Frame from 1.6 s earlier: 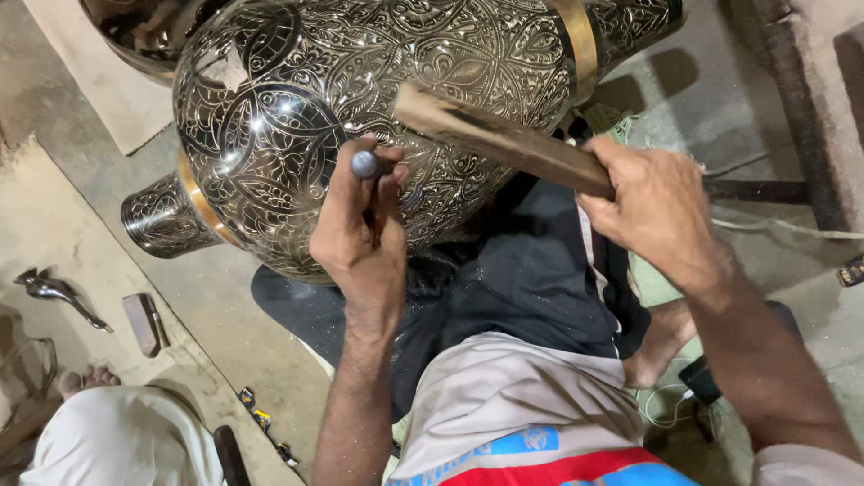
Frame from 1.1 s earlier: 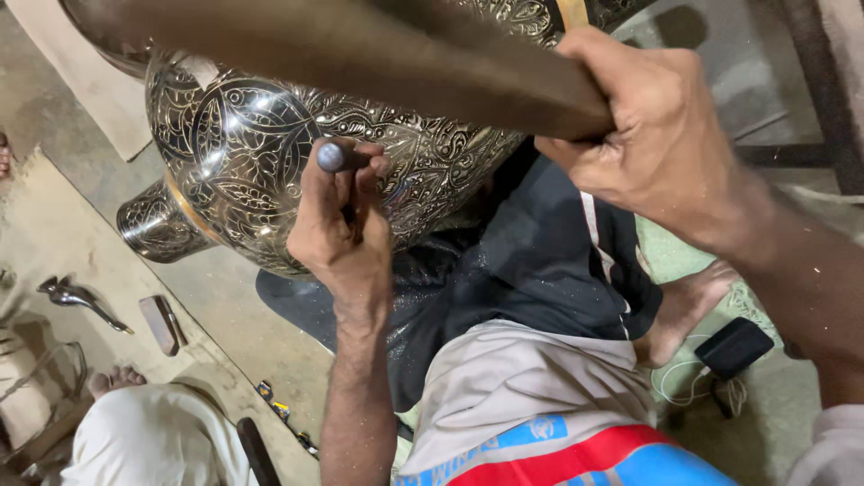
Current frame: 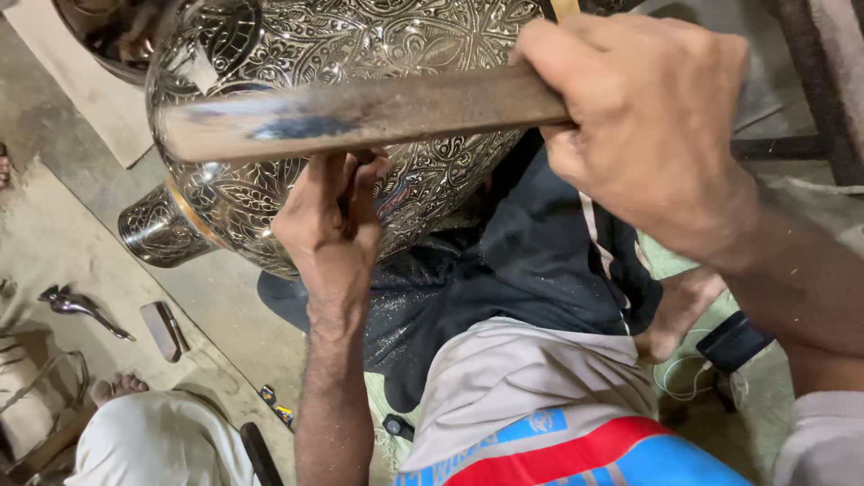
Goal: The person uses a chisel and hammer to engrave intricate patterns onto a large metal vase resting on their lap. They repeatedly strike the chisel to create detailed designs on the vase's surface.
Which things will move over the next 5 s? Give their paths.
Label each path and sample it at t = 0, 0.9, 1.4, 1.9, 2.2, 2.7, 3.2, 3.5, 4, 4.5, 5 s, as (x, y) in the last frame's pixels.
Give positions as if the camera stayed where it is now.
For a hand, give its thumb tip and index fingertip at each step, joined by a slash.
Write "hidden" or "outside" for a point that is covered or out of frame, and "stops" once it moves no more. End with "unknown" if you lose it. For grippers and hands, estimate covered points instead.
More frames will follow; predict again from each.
metal chisel: (359, 157) (373, 137) (373, 159) (387, 136) (365, 147) (343, 157) (357, 161) (356, 154) (366, 150) (372, 149) (377, 154)
flat wooden mallet stick: (385, 112) (440, 41) (413, 116) (571, 56) (494, 71) (475, 72) (430, 133) (387, 82) (435, 118) (433, 104) (485, 101)
left hand: (357, 170)/(342, 125) (368, 170)/(361, 120) (373, 165)/(384, 136) (384, 163)/(379, 118) (374, 152)/(361, 113) (362, 166)/(340, 138) (362, 171)/(342, 136) (368, 169)/(356, 140) (364, 176)/(363, 127) (366, 171)/(375, 126) (373, 164)/(368, 130)
right hand: (550, 103)/(531, 59) (575, 108)/(558, 70) (565, 121)/(556, 83) (576, 120)/(574, 80) (547, 151)/(571, 103) (559, 175)/(575, 126) (555, 180)/(581, 129) (543, 183)/(568, 134) (565, 181)/(588, 129) (582, 178)/(593, 138) (577, 180)/(610, 145)

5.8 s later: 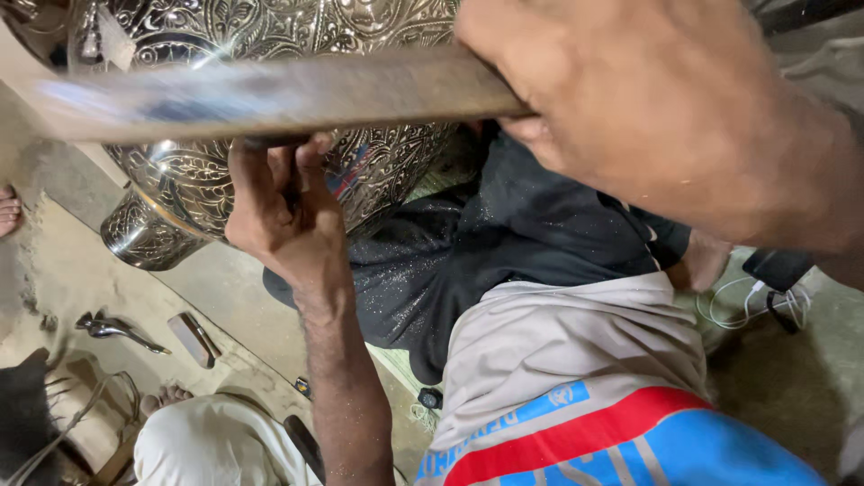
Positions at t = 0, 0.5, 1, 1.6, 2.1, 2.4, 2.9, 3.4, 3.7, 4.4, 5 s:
metal chisel: (274, 140) (278, 138) (281, 136) (267, 173) (266, 170) (265, 168) (265, 164) (238, 145) (218, 130) (157, 85) (261, 84)
flat wooden mallet stick: (304, 94) (282, 109) (305, 58) (299, 60) (278, 139) (311, 138) (273, 115) (276, 123) (273, 128) (547, 5) (439, 5)
left hand: (299, 140)/(264, 116) (292, 140)/(259, 118) (302, 139)/(284, 116) (290, 160)/(266, 144) (296, 162)/(238, 149) (292, 158)/(231, 149) (290, 157)/(256, 141) (296, 152)/(268, 139) (289, 155)/(264, 142) (220, 119)/(150, 79) (288, 123)/(218, 59)
right hand: (465, 122)/(450, 37) (481, 124)/(481, 60) (528, 117)/(523, 39) (501, 123)/(494, 37) (477, 133)/(451, 58) (461, 128)/(434, 59) (445, 132)/(415, 40) (463, 115)/(431, 38) (463, 115)/(453, 61) (499, 125)/(519, 103) (541, 93)/outside

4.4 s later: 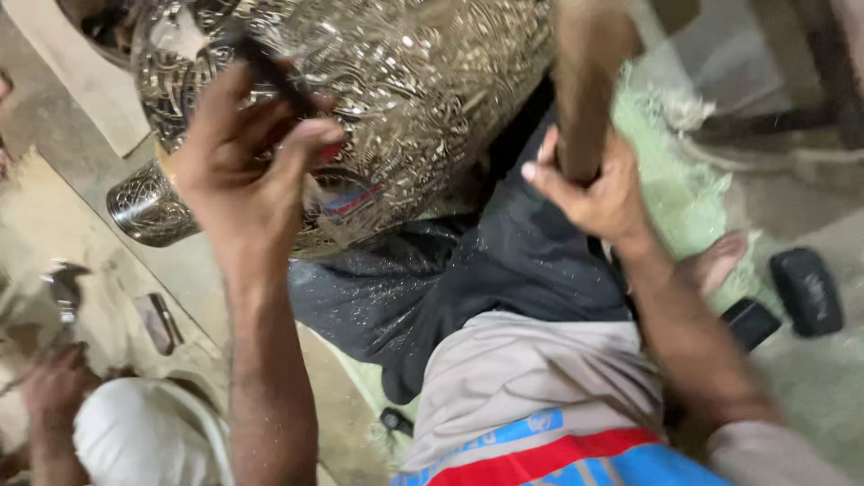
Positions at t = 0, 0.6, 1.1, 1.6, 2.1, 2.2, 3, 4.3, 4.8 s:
metal chisel: (277, 77) (355, 94) (352, 96) (361, 96) (379, 94) (379, 92) (391, 89) (418, 85) (422, 90)
flat wooden mallet stick: (587, 81) (504, 63) outside (441, 23) outside outside outside outside (502, 69)
left hand: (315, 114)/(276, 71) (364, 129)/(332, 67) (359, 131)/(325, 72) (362, 137)/(333, 72) (369, 139)/(356, 69) (370, 139)/(359, 68) (386, 122)/(374, 57) (402, 128)/(407, 78) (404, 122)/(414, 65)
right hand: (531, 167)/(550, 152) (572, 147)/(555, 62) (560, 42)/outside (559, 44)/outside (573, 64)/outside (582, 57)/outside (589, 77)/outside (582, 97)/(580, 64) (585, 118)/(584, 96)

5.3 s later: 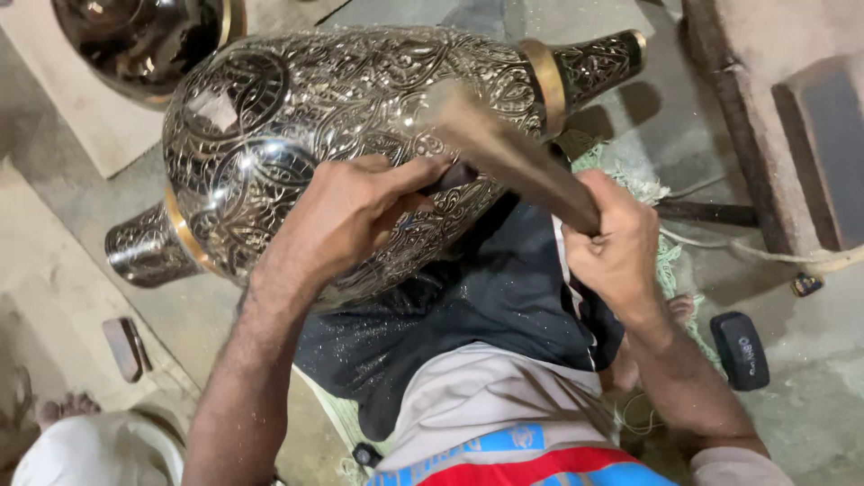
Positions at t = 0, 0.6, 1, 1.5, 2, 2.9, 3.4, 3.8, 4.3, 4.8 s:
metal chisel: (451, 177) (231, 133) (402, 165) (409, 167) (415, 164) (420, 172) (403, 166) (406, 171) (403, 187) (406, 192)
flat wooden mallet stick: (524, 159) (616, 220) (536, 169) (510, 145) (498, 137) (625, 129) (608, 136) (489, 138) (609, 106) (619, 113)
left hand: (431, 204)/(439, 171) (272, 160)/(241, 121) (398, 198)/(399, 154) (391, 188)/(398, 150) (405, 192)/(402, 164) (409, 196)/(411, 153) (396, 195)/(393, 152) (402, 197)/(398, 165) (394, 212)/(395, 175) (398, 218)/(398, 177)
right hand: (570, 213)/(569, 195) (535, 257)/(550, 242) (531, 246)/(537, 230) (554, 204)/(560, 182) (547, 175)/(556, 165) (558, 184)/(568, 184) (533, 181)/(545, 179) (549, 184)/(556, 177) (538, 190)/(550, 185) (534, 195)/(538, 186)

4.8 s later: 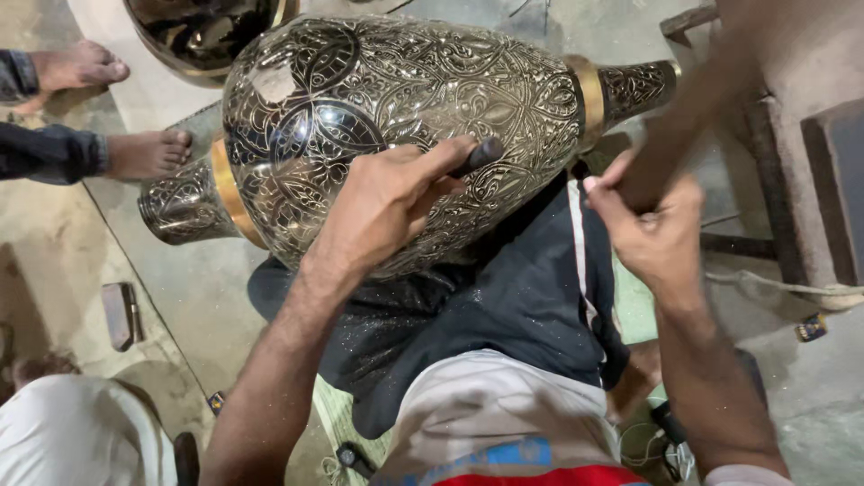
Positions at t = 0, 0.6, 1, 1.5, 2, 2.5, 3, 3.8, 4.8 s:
metal chisel: (477, 158) (478, 140) (471, 167) (472, 144) (133, 79) (141, 116) (382, 94) (389, 109) (407, 103)
flat wooden mallet stick: (695, 108) (600, 149) (577, 184) (651, 138) (586, 153) (641, 200) (549, 124) outside (445, 17)
left hand: (463, 185)/(474, 142) (447, 169)/(478, 127) (438, 172)/(481, 123) (436, 161)/(467, 136) (176, 100)/(153, 77) (186, 129)/(152, 92) (390, 116)/(381, 60) (397, 128)/(380, 84) (400, 132)/(391, 78)
right hand: (593, 182)/(602, 171) (641, 188)/(642, 156) (642, 205)/(636, 163) (629, 197)/(633, 162) (592, 214)/(595, 195) (546, 238)/(558, 228) (560, 199)/(571, 174) (591, 50)/(576, 29) (605, 51)/(583, 13)

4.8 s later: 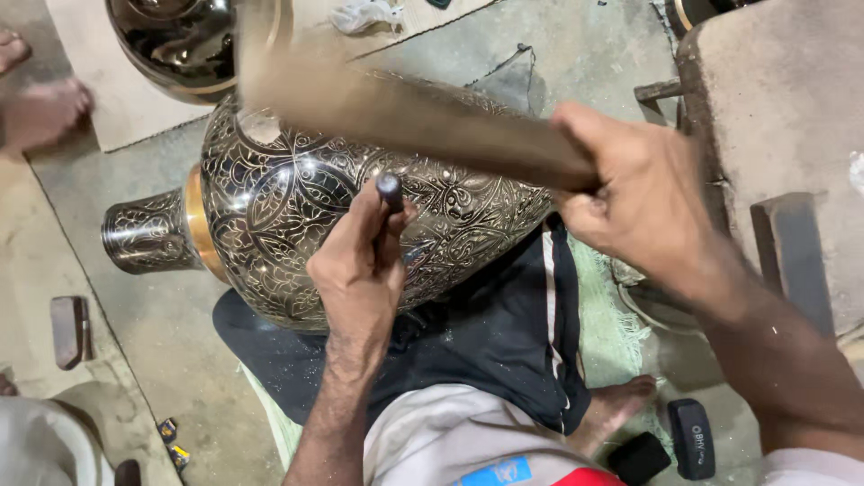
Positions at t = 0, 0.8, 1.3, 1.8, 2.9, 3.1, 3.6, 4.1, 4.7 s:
metal chisel: (391, 193) (401, 201) (409, 191) (415, 198) (402, 222) (402, 220) (402, 213) (395, 242) (404, 205)
flat wooden mallet stick: (432, 124) (439, 162) (509, 89) (485, 160) (458, 159) (431, 198) (434, 163) (454, 194) (498, 167)
left hand: (383, 216)/(378, 173) (389, 225)/(390, 170) (393, 226)/(400, 171) (388, 232)/(403, 169) (408, 231)/(398, 198) (407, 230)/(399, 204) (406, 230)/(411, 204) (406, 221)/(403, 201) (409, 223)/(412, 194)
right hand: (572, 171)/(555, 142) (571, 185)/(552, 154) (563, 191)/(547, 162) (582, 194)/(571, 167) (580, 158)/(570, 144) (574, 176)/(569, 157) (597, 156)/(591, 151) (597, 179)/(589, 159) (610, 181)/(600, 157)

